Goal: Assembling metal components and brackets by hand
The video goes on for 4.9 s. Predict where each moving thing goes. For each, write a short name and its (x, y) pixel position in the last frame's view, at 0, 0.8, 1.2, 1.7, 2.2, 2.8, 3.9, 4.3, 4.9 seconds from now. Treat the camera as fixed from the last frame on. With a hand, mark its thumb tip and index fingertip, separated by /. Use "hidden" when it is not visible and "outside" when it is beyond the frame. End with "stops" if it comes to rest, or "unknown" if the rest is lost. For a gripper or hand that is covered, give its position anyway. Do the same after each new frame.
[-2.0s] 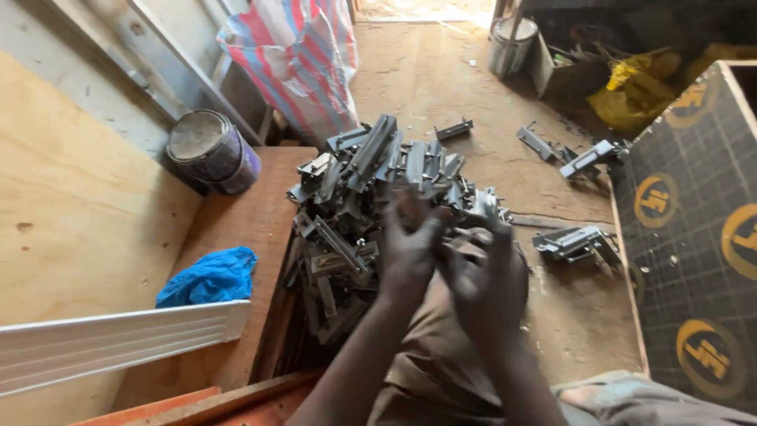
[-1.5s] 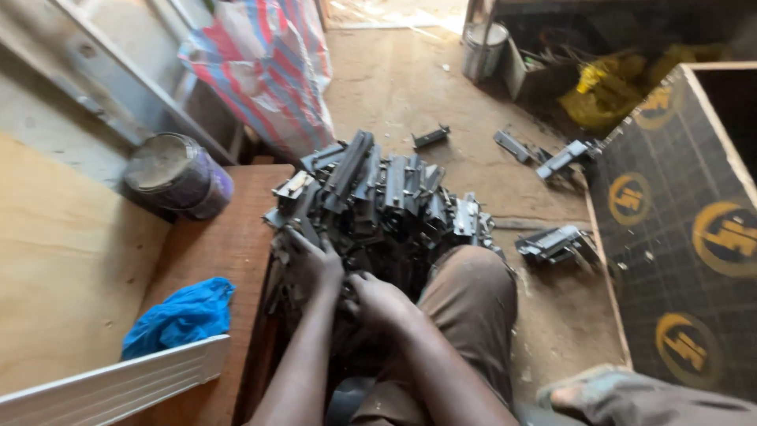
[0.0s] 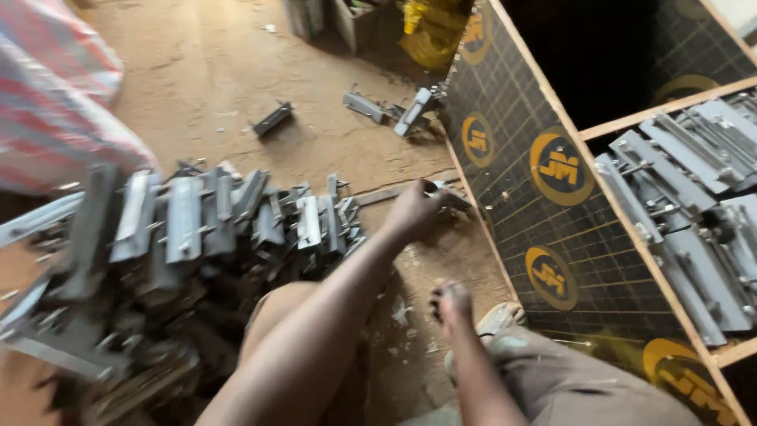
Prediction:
grey metal bracket with bolts: hidden hidden (442, 201) (518, 168) (479, 269) (420, 407) (384, 376) (383, 380) (382, 395)
dark grey metal bracket with bolts: hidden hidden hidden (467, 219) (407, 222) stops
left hand: (460, 195)/(443, 196) (408, 127)/(424, 143) (406, 118)/(419, 138) (410, 185)/(417, 198) (426, 221)/(435, 235) (441, 364)/(431, 340) (371, 268)/(380, 278) (371, 278)/(380, 284) (377, 302)/(389, 310)
right hand: (439, 282)/(436, 285) (427, 198)/(427, 201) (463, 192)/(460, 205) (568, 178)/(543, 194) (524, 256)/(503, 280) (415, 419)/(435, 374) (421, 413)/(423, 392) (421, 420)/(424, 408) (420, 403)/(424, 390)

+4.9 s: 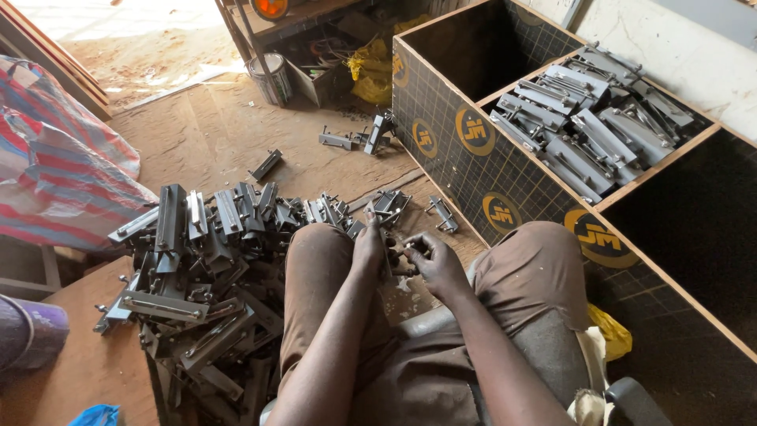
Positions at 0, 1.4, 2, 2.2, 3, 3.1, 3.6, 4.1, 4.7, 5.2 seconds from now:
left hand: (369, 212)/(380, 227) (375, 213)/(385, 227) (368, 213)/(383, 225) (366, 212)/(380, 225) (359, 213)/(381, 225) (352, 216)/(376, 225) (352, 216)/(380, 227) (353, 216)/(382, 226) (356, 223)/(377, 226) (363, 226)/(388, 231)
right hand: (404, 244)/(406, 243) (406, 246)/(416, 251) (410, 243)/(415, 245) (424, 234)/(434, 225) (409, 249)/(409, 255) (405, 251)/(405, 247) (407, 247)/(407, 242) (408, 245)/(416, 254) (405, 246)/(417, 262) (410, 259)/(404, 252)

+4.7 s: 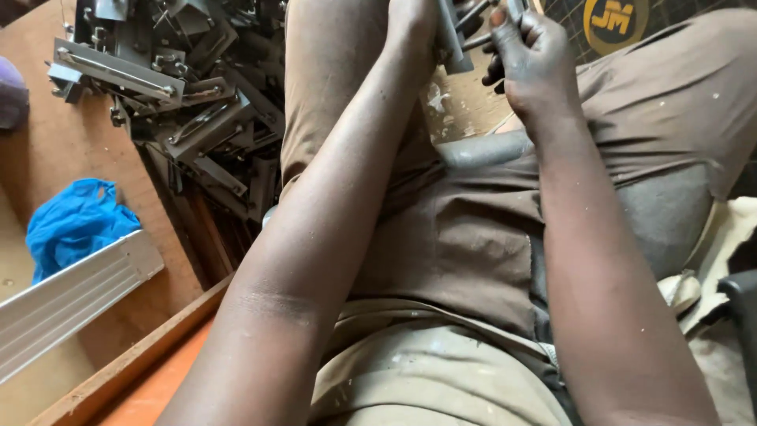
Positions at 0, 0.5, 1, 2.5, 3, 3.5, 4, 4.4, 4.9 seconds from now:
grey metal bracket with bolts: (450, 24) (444, 12) (453, 24) (443, 15) (445, 12) (441, 13) (444, 11) (441, 17) (446, 8)
left hand: outside outside outside outside outside/(468, 13) outside outside/(465, 11) outside/(439, 0) outside
right hand: (490, 7)/(499, 45) (488, 38)/(481, 23) outside/(547, 2) (493, 24)/(487, 66) (492, 26)/(487, 71) (485, 49)/(477, 54) (483, 34)/(485, 61) (475, 41)/(480, 45) (489, 19)/(486, 57)

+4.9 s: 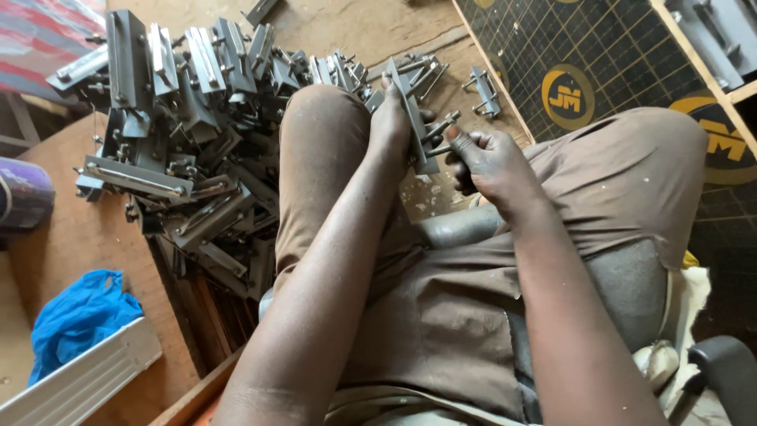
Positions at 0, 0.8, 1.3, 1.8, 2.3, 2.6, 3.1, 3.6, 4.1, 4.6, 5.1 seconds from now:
grey metal bracket with bolts: (412, 117) (427, 123) (443, 133) (436, 127) (438, 132) (438, 131) (436, 132) (437, 133) (437, 135) (452, 139) (460, 145)
left hand: (383, 78)/(420, 101) (420, 73)/(434, 97) (452, 87)/(456, 106) (423, 81)/(436, 101) (458, 86)/(460, 106) (446, 88)/(455, 110) (436, 88)/(447, 106) (439, 85)/(444, 101) (440, 93)/(446, 108) (467, 96)/(475, 105) (496, 92)/(498, 118)
right hand: (446, 126)/(449, 154) (479, 109)/(486, 103) (484, 108)/(496, 95) (489, 104)/(495, 112) (481, 109)/(489, 89) (481, 110)/(499, 96) (488, 104)/(480, 125) (482, 102)/(499, 106) (479, 111)/(485, 114) (523, 95)/(516, 105) (502, 92)/(504, 105)

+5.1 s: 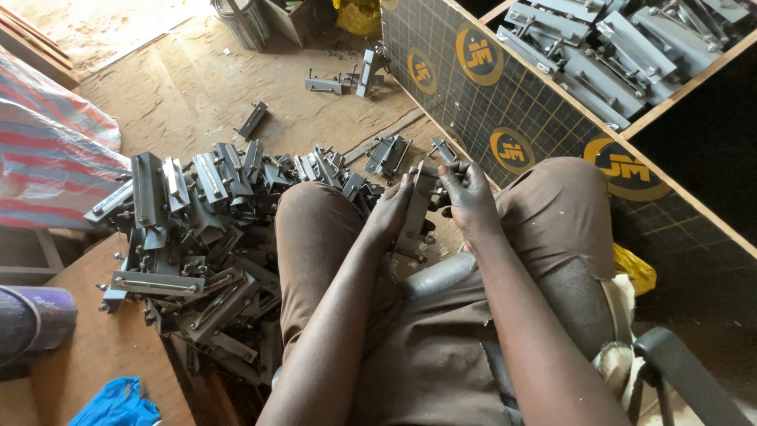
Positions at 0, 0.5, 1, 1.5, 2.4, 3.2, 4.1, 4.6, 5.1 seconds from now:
grey metal bracket with bolts: (416, 209) (417, 208) (407, 213) (407, 218) (406, 218) (410, 219) (403, 224) stops
left hand: (427, 170)/(439, 185) (424, 174)/(435, 180) (403, 169)/(424, 196) (404, 172)/(425, 197) (412, 175)/(435, 195) (413, 170)/(432, 197) (405, 170)/(424, 196) (412, 178)/(429, 202) (408, 175)/(426, 203)
right hand: (440, 165)/(446, 173) (459, 163)/(447, 189) (430, 174)/(427, 157) (426, 175)/(438, 164) (429, 176)/(431, 162) (435, 173)/(443, 169) (427, 175)/(438, 158) (430, 178)/(440, 179) (428, 180)/(438, 165)

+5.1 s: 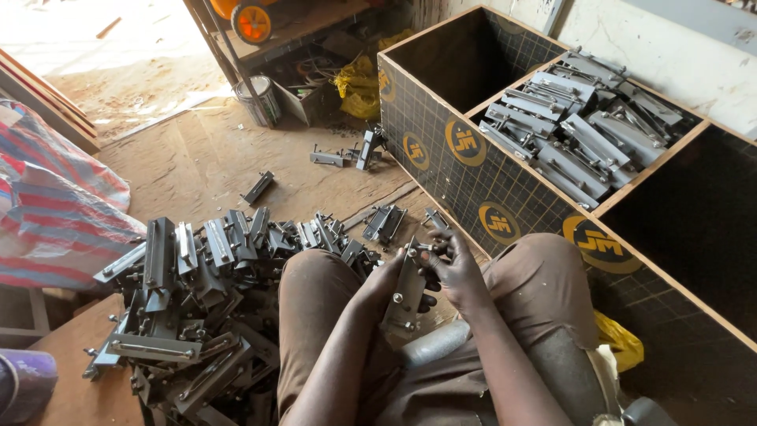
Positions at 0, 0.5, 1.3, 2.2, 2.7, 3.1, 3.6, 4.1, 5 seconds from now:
grey metal bracket with bolts: (406, 292) (403, 290) (406, 297) (404, 295) (399, 301) (392, 288) (393, 288) (384, 272) (320, 253)
left hand: (407, 245)/(423, 271) (390, 251)/(412, 273) (404, 252)/(415, 273) (413, 251)/(423, 280) (397, 256)/(409, 283) (380, 254)/(396, 267) (381, 251)/(399, 270) (360, 251)/(391, 259) (273, 238)/(303, 235)
right hand: (425, 250)/(434, 237) (409, 264)/(408, 240) (404, 268)/(406, 254) (408, 263)/(416, 255) (400, 280)/(419, 256) (395, 304)/(387, 291) (392, 301)/(410, 299) (403, 287)/(411, 294) (403, 298)/(411, 305)

